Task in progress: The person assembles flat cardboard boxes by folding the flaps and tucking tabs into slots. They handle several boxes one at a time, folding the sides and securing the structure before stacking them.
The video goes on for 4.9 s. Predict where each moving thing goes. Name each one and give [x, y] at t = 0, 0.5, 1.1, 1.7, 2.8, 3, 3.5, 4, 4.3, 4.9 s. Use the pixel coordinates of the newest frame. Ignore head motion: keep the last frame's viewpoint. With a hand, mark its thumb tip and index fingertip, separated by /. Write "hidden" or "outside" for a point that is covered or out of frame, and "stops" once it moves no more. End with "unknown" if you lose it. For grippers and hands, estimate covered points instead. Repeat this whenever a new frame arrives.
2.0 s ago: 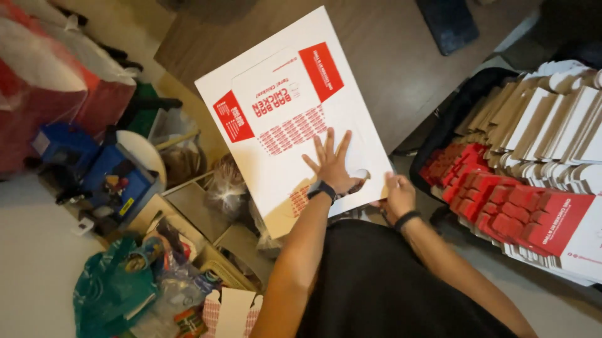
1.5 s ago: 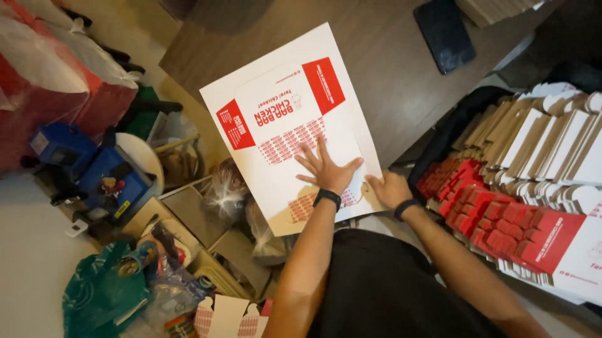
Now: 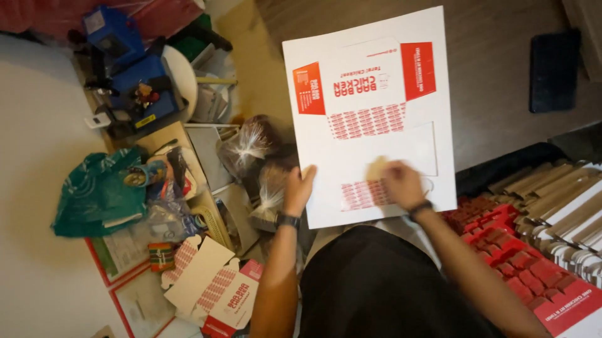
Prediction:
stack of red and white printed box blanks: [369, 122] [368, 123] [367, 117] [362, 119] [391, 117] [374, 127] [378, 126] [370, 134] [369, 133] [366, 131]
white die-cut cardboard sheet borders: [371, 120] [373, 119] [369, 113] [364, 115] [393, 104] [377, 119] [379, 121] [372, 129] [368, 129] [366, 126]
left hand: [318, 169]/[310, 174] [327, 172]/[321, 179] [342, 197]/[323, 207] [323, 212]/[319, 214] [323, 191]/[323, 194] [325, 179]/[323, 184] [332, 182]/[324, 187] [317, 192]/[296, 184] [394, 182]/[383, 155] [422, 178]/[418, 129]
right hand: [384, 171]/[386, 173] [327, 182]/[338, 183] [331, 202]/[348, 205] [348, 191]/[351, 189] [386, 15]/[362, 32] [389, 83]/[386, 83] [332, 195]/[346, 195] [379, 172]/[382, 173] [430, 195]/[432, 207] [432, 183]/[436, 182]

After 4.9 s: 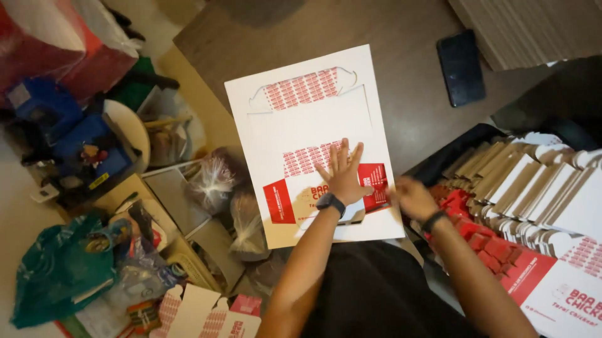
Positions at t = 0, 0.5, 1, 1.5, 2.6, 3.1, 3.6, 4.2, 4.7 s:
stack of red and white printed box blanks: [313, 155] [313, 153] [312, 152] [314, 152] [317, 147] [317, 150] [314, 153] [321, 156] [341, 146]
white die-cut cardboard sheet borders: [312, 150] [312, 147] [312, 147] [312, 147] [317, 143] [315, 146] [314, 150] [321, 154] [340, 143]
left hand: [373, 189]/[359, 144] [366, 144]/[321, 120] [365, 142]/[318, 118] [366, 145]/[321, 119] [363, 166]/[336, 119] [365, 142]/[335, 118] [361, 147]/[335, 120] [308, 156]/[287, 146] [289, 167]/[282, 167]
right hand: [383, 191]/[388, 188] [374, 150]/[378, 149] [376, 153]/[379, 153] [377, 150]/[382, 153] [381, 132]/[383, 161] [363, 149]/[368, 147] [359, 166]/[363, 153] [375, 157]/[376, 155] [288, 159]/[295, 170]

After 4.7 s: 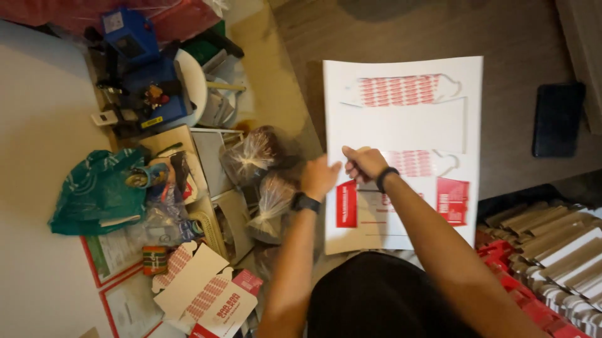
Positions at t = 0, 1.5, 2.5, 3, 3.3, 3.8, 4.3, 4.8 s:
stack of red and white printed box blanks: [403, 158] [397, 155] [400, 160] [402, 157] [396, 157] [403, 139] stops
white die-cut cardboard sheet borders: [403, 155] [395, 152] [401, 158] [404, 162] [395, 164] [430, 149] [425, 144] [458, 116]
left hand: [343, 162]/[334, 160] [340, 173]/[335, 172] [355, 176]/[350, 173] [338, 159]/[330, 153] [342, 163]/[333, 157] [343, 129]/[332, 117] [352, 156]/[332, 139] [343, 171]/[304, 115]
right hand: [345, 155]/[348, 167] [349, 201]/[359, 203] [461, 214]/[466, 223] [468, 219]/[477, 217] [449, 198]/[478, 160] [523, 156]/[552, 109] [499, 180]/[509, 142] [556, 192]/outside

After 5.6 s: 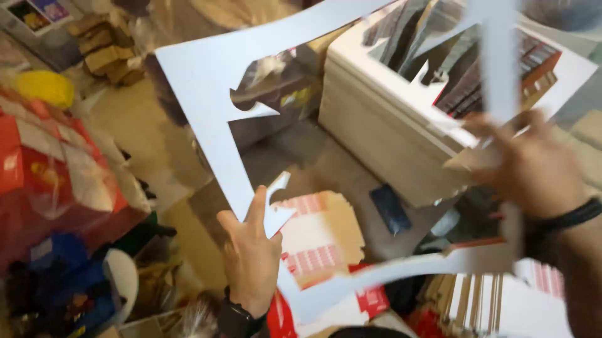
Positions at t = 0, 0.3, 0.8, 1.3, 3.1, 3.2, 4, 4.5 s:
stack of red and white printed box blanks: [315, 258] [315, 258] [315, 258] [315, 258] [313, 241] [313, 241] [295, 281] [336, 269]
white die-cut cardboard sheet borders: [362, 146] [467, 36] [492, 5] [481, 39] hidden hidden hidden hidden
left hand: [279, 237]/[264, 190] [374, 159]/[360, 115] [439, 104]/[414, 80] [435, 117]/[411, 88] [310, 307]/[289, 309] [304, 302]/[284, 297] [262, 336]/[253, 333] [276, 330]/[281, 330]
right hand: [472, 178]/[475, 123] [532, 66]/[527, 10] [514, 42]/[490, 17] [509, 54]/[475, 36] unknown

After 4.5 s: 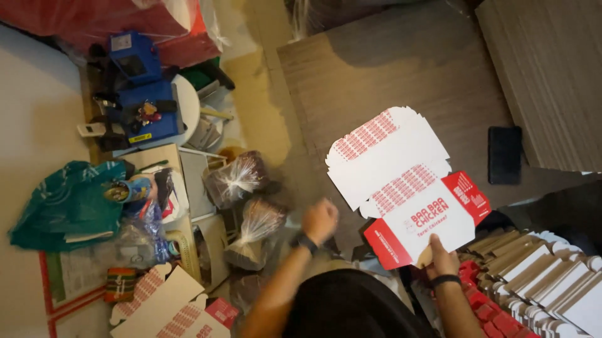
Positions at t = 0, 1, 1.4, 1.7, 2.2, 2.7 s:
stack of red and white printed box blanks: [404, 186] [430, 185] [414, 189] [405, 170] [380, 181] outside
left hand: [331, 211]/[334, 213] [352, 150]/[353, 150] [324, 163]/[317, 150] [328, 179]/[309, 153] [325, 187]/[317, 173] [400, 211]/[404, 173]
right hand: [432, 235]/[435, 237] [492, 231]/[499, 220] [474, 212]/[490, 203] [462, 214]/[498, 193] [463, 234]/[470, 232] outside

